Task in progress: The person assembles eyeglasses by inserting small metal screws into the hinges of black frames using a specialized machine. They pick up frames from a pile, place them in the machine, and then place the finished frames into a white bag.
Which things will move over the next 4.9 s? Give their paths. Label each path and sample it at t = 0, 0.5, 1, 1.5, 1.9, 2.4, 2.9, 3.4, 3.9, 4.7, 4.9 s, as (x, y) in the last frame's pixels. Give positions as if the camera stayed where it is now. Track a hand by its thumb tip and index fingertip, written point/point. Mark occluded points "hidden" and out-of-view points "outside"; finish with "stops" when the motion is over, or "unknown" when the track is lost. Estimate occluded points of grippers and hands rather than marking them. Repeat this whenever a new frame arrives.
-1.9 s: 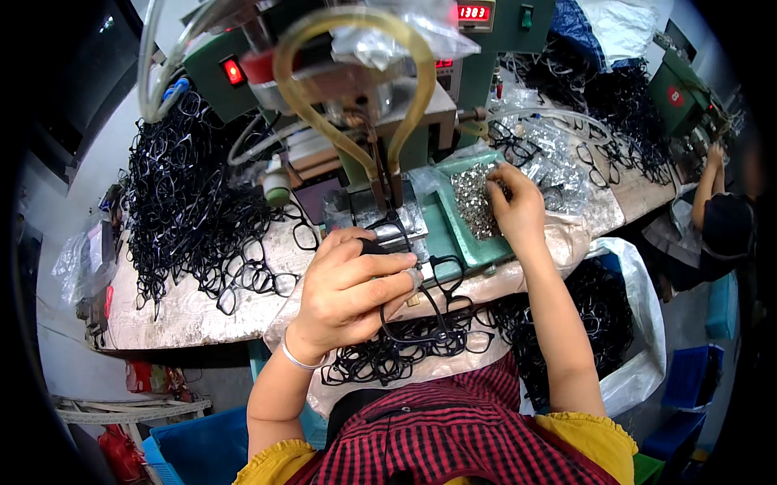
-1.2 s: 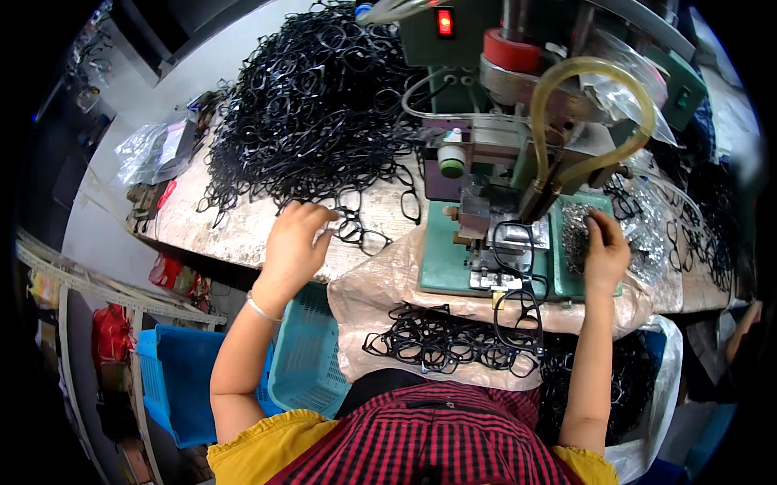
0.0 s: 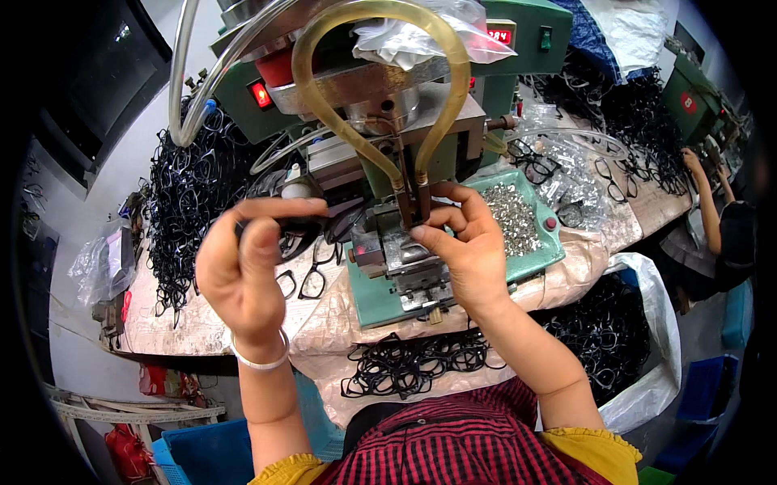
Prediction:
black eyeglass frame: (303, 230) (427, 284) (427, 292) (432, 296) (432, 296) (432, 296) hidden hidden hidden hidden hidden
black eyeglass frame: hidden (273, 301) (273, 301) (260, 294) (254, 286) (284, 289) (244, 258) (418, 295) (430, 302) stops
left hand: (239, 234)/(283, 226) (456, 353)/(430, 344) (454, 360)/(430, 347) (266, 305)/(260, 297) (253, 292)/(250, 296) (277, 267)/(290, 273) (251, 227)/(291, 227) (426, 266)/(469, 286) (421, 288)/(476, 324) (263, 290)/(261, 288) (258, 303)/(256, 298)
right hand: (418, 229)/(432, 190) (518, 219)/(521, 212) (495, 212)/(495, 200) (496, 210)/(494, 199) (516, 220)/(516, 212) (439, 224)/(450, 192) (430, 246)/(440, 196) (515, 216)/(520, 213) (502, 209)/(501, 203) (577, 266)/(577, 260) (531, 272)/(530, 263)

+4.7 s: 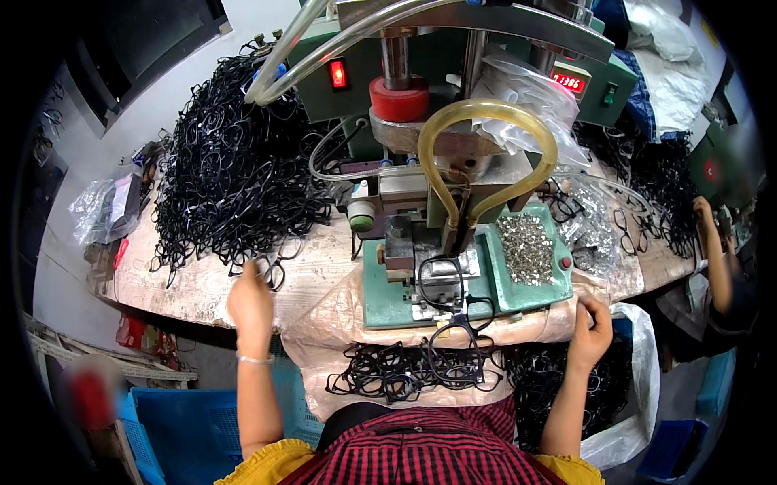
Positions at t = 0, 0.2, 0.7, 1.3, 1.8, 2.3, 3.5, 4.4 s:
black eyeglass frame: (268, 273) (264, 277) (296, 270) (319, 229) (447, 318) (445, 318) (445, 318) hidden
black eyeglass frame: hidden hidden hidden hidden hidden (199, 284) (310, 266) (440, 299)
left hand: (266, 273)/(264, 270) (257, 285)/(256, 280) (301, 273)/(304, 262) (356, 252)/(357, 238) (433, 330)/(456, 317) (217, 281)/(209, 277) (288, 251)/(292, 259) (484, 362)/(459, 354)
right hand: (578, 306)/(580, 300) (538, 304)/(539, 296) (459, 241)/(477, 210) (455, 261)/(474, 219) (528, 251)/(531, 236) (531, 235)/(534, 230) (466, 241)/(487, 207) (525, 250)/(530, 245)

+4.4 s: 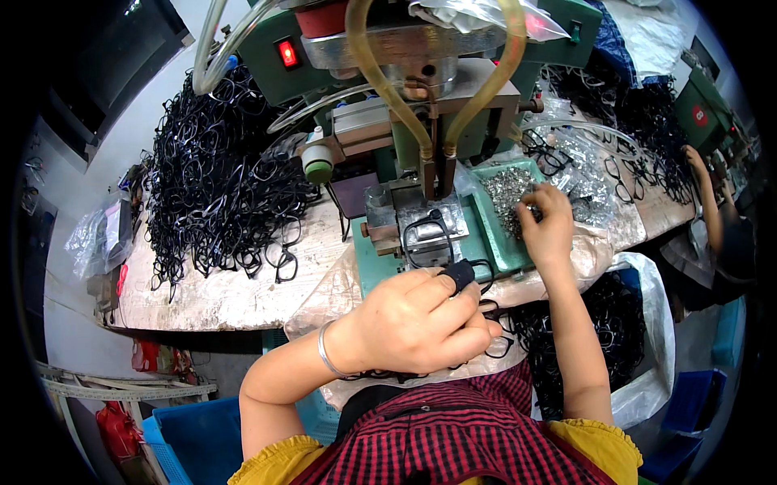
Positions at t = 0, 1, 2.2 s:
black eyeglass frame: (439, 267) (456, 277) (456, 277)
black eyeglass frame: (287, 251) (293, 245) (283, 169)
left hand: (489, 328)/(460, 321) (280, 227)/(277, 225) (272, 196)/(280, 184)
right hand: (523, 209)/(527, 203) (512, 199)/(514, 188) (442, 212)/(456, 170)

